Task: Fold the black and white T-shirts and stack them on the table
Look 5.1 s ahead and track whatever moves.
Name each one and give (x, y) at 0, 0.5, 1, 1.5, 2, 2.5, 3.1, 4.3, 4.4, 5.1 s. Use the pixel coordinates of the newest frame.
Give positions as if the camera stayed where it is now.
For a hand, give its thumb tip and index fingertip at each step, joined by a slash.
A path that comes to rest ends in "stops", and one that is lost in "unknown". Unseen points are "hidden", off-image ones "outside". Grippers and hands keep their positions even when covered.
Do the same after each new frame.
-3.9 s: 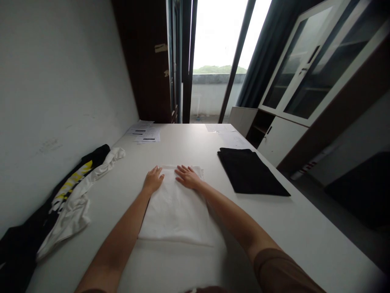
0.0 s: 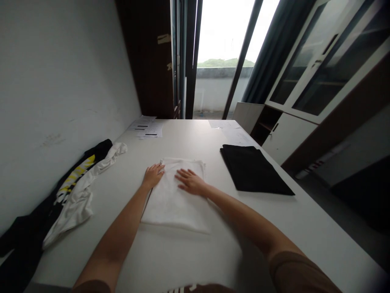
left hand: (163, 172)/(165, 166) (163, 172)/(164, 166) (169, 175)/(170, 168) (184, 188)/(186, 178) (180, 170)/(178, 162) (172, 176)/(170, 168) (194, 247)/(204, 224) (179, 179)/(180, 170) (177, 174)/(176, 166) (164, 182)/(160, 169)
right hand: (180, 188)/(177, 177) (182, 206)/(176, 189) (180, 217)/(174, 197) (193, 187)/(193, 176) (193, 188)/(193, 177) (193, 188)/(193, 177) (191, 179)/(187, 172) (201, 178)/(202, 171) (201, 178)/(202, 171) (199, 183)/(197, 178)

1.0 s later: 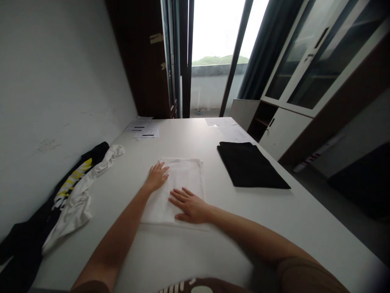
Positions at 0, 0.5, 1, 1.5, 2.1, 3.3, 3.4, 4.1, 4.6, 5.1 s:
left hand: (166, 174)/(168, 167) (182, 187)/(183, 176) (177, 169)/(175, 161) (169, 176)/(167, 167) (192, 244)/(202, 221) (177, 178)/(177, 169) (174, 173)/(173, 165) (162, 182)/(157, 169) (164, 176)/(159, 166) (160, 178)/(162, 170)
right hand: (178, 215)/(171, 196) (190, 186)/(190, 175) (190, 186)/(190, 175) (190, 186)/(190, 175) (188, 178)/(184, 171) (198, 176)/(199, 169) (198, 176)/(199, 169) (196, 181)/(194, 176) (197, 182)/(192, 175) (196, 176)/(194, 171)

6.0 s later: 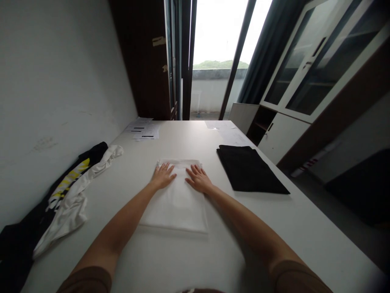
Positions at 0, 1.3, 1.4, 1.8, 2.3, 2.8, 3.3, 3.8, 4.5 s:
folded white T-shirt: (176, 195) (175, 194) (175, 196) (177, 193) (176, 195) (176, 196) (175, 194) (185, 198) (185, 196)
left hand: (175, 174)/(173, 166) (165, 184)/(164, 174) (170, 191)/(170, 180) (176, 204)/(175, 187) (159, 219)/(162, 199) (154, 198)/(152, 184) (161, 186)/(162, 181) (188, 198)/(193, 191) (173, 189)/(174, 185)
right hand: (186, 179)/(187, 169) (182, 188)/(181, 176) (186, 182)/(187, 172) (177, 211)/(180, 190) (189, 227)/(188, 203) (195, 196)/(195, 186) (192, 186)/(188, 180) (189, 180)/(188, 186) (185, 182)/(182, 183)

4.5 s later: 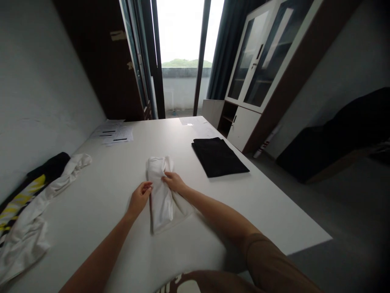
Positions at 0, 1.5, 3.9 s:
folded white T-shirt: (165, 192) (223, 155) hidden
left hand: (152, 188)/(153, 184) (155, 190)/(157, 189) (158, 189)/(160, 190)
right hand: (163, 178)/(161, 180) (219, 147)/(222, 146) unknown

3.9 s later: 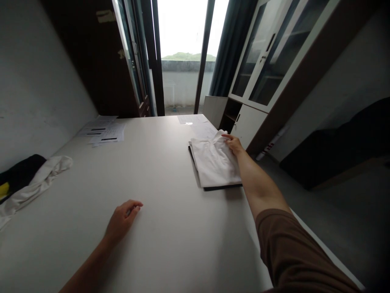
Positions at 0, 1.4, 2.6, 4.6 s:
loose white T-shirt: (29, 192) (29, 192) (40, 228) (131, 266)
left hand: (139, 206)/(142, 206) (134, 211)/(140, 209) (78, 225)/(81, 218) (117, 184)/(127, 184)

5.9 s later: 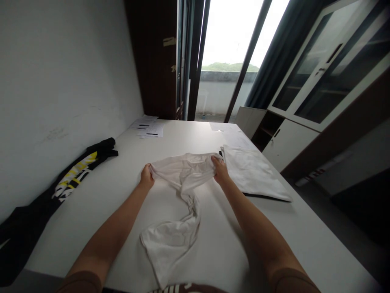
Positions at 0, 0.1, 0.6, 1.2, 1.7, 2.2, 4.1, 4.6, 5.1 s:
loose white T-shirt: (185, 208) (185, 208) (180, 209) (180, 210) (180, 209) (181, 209) (167, 212) (177, 215) (175, 209)
left hand: (152, 161)/(156, 164) (149, 160)/(152, 162) (148, 162)/(146, 162) (162, 172)/(159, 163) (167, 176)/(164, 175) (158, 168)/(158, 165) (144, 134)/(142, 136) (170, 170)/(170, 164) (175, 165)/(174, 159)
right hand: (212, 157)/(211, 158) (215, 156)/(214, 158) (212, 160)/(214, 162) (192, 177)/(199, 177) (201, 169)/(203, 172) unknown

